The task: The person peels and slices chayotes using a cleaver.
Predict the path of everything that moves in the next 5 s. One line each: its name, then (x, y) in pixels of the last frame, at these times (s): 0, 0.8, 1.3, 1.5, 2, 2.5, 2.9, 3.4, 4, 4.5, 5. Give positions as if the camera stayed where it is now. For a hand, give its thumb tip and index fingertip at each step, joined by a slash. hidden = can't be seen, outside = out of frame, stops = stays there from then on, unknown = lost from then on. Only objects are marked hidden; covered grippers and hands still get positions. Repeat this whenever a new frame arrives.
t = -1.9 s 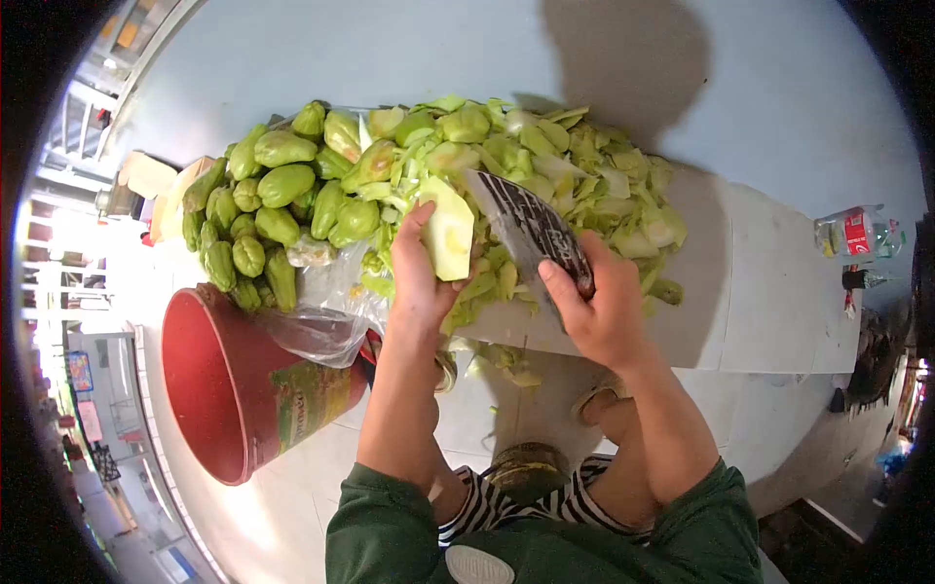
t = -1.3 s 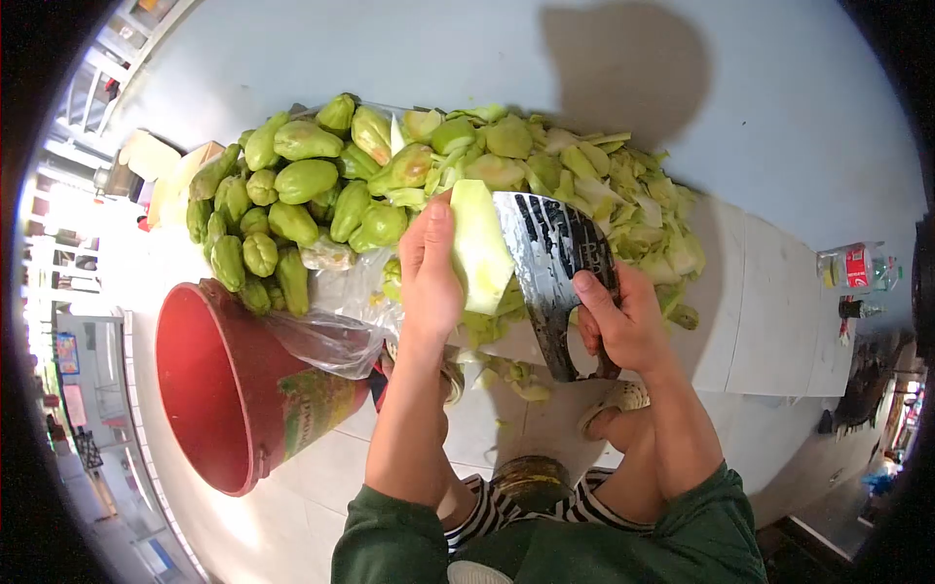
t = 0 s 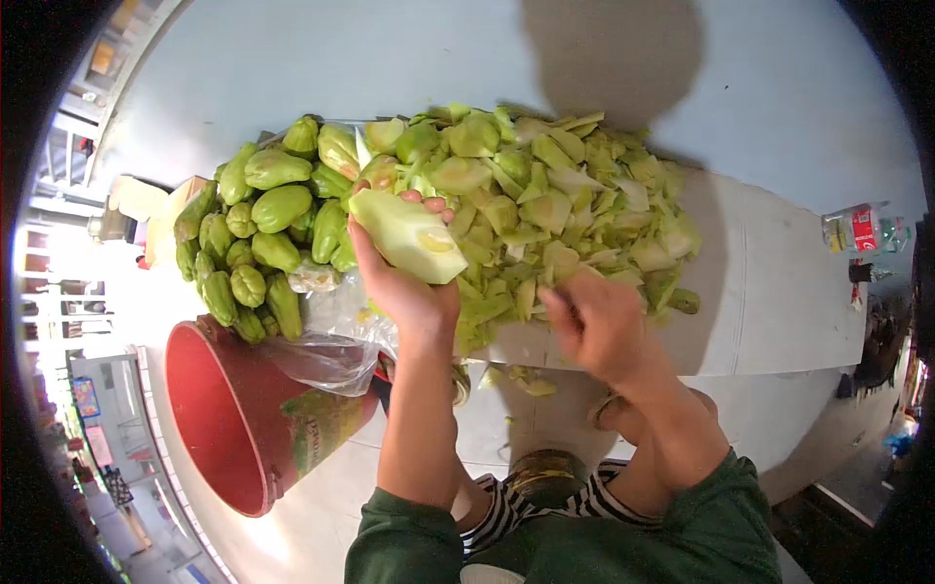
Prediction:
black patterned cleaver: hidden (452, 316) (458, 293) (455, 294) (460, 307) (458, 307) (452, 300) (447, 282) (514, 250) (551, 218) (515, 265)
peeled pale green chayote piece: (406, 235) (393, 248) (428, 238) (429, 238) (412, 241) (409, 247) (415, 246) (445, 243) (450, 241) (418, 244) (411, 249)
left hand: (350, 225)/(371, 184) (338, 254)/(341, 205) (385, 248)/(388, 199) (378, 247)/(398, 199) (349, 243)/(380, 202) (345, 258)/(373, 208) (354, 256)/(390, 207) (383, 251)/(418, 208) (399, 215)/(438, 187) (372, 214)/(414, 186) (369, 215)/(417, 194)
right hand: (545, 303)/(561, 293) (504, 359)/(509, 343) (508, 339)/(513, 326) (507, 337)/(512, 324) (502, 357)/(510, 342) (502, 355)/(507, 340) (498, 347)/(503, 331) (497, 329)/(501, 316) (530, 285)/(541, 268) (560, 244)/(572, 253) (537, 275)/(553, 290)

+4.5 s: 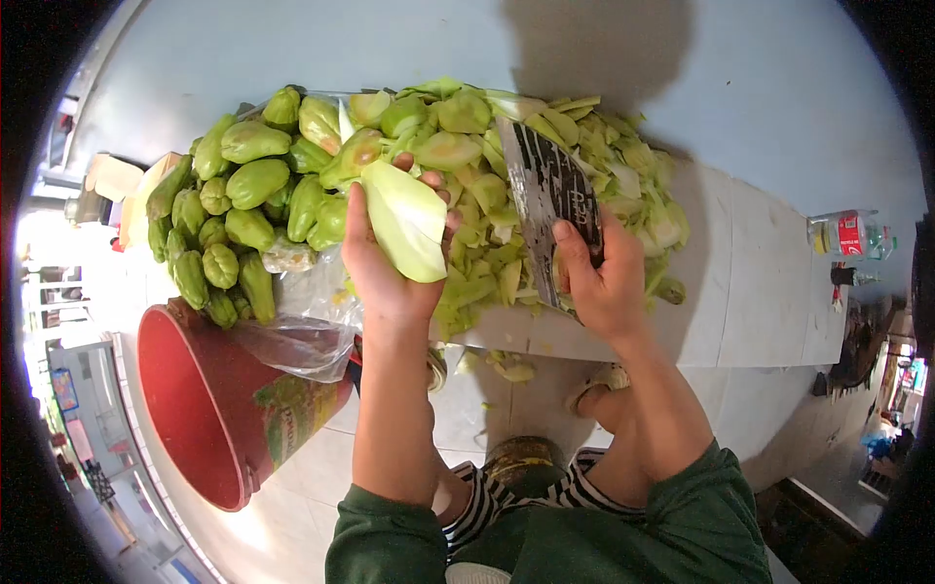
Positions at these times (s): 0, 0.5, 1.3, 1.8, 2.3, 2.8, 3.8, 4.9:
black patterned cleaver: (549, 197) (509, 245) (528, 233) (520, 224) (516, 222) (504, 219) (436, 302) (426, 288)
peeled pale green chayote piece: (405, 219) (398, 224) (450, 240) (458, 242) (468, 248) (437, 222) (371, 236) (402, 227)
left hand: (356, 185)/(403, 157) (353, 186)/(407, 165) (412, 185)/(456, 190) (420, 186)/(464, 192) (436, 192)/(470, 178) (433, 200)/(427, 172) (302, 236)/(319, 184) (336, 232)/(371, 190)
right hand: (560, 225)/(568, 235) (534, 256)/(548, 273) (544, 248)/(555, 278) (532, 243)/(539, 271) (498, 269)/(515, 257) (492, 268)/(510, 235) (494, 348)/(491, 321) (475, 330)/(483, 317)

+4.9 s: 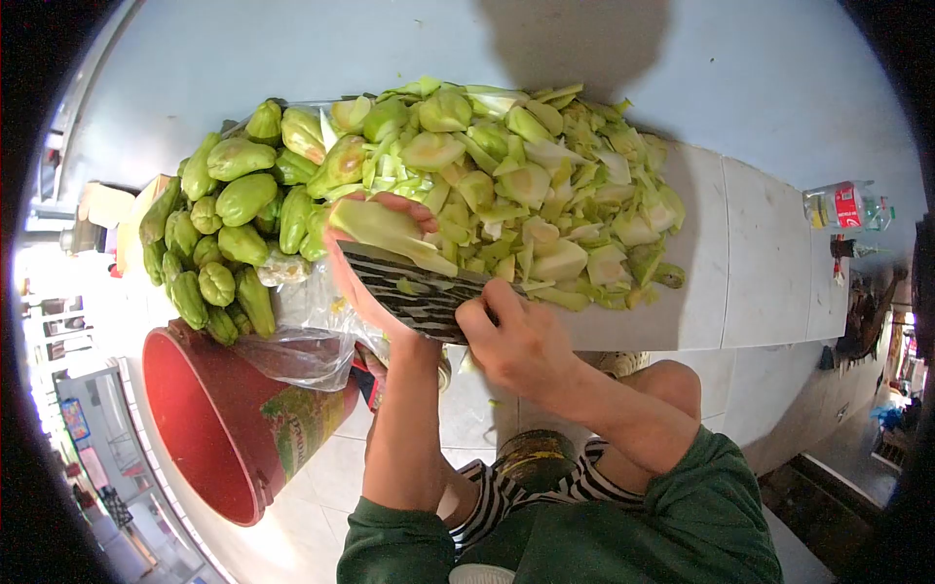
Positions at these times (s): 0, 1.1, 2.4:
black patterned cleaver: (416, 292) (519, 195) (476, 229)
peeled pale green chayote piece: (387, 234) (367, 242) (364, 244)
left hand: (321, 244)/(353, 199) (313, 208)/(360, 173) (327, 208)/(366, 174)
right hand: (469, 331)/(475, 318) (531, 229)/(552, 229) (498, 258)/(524, 257)

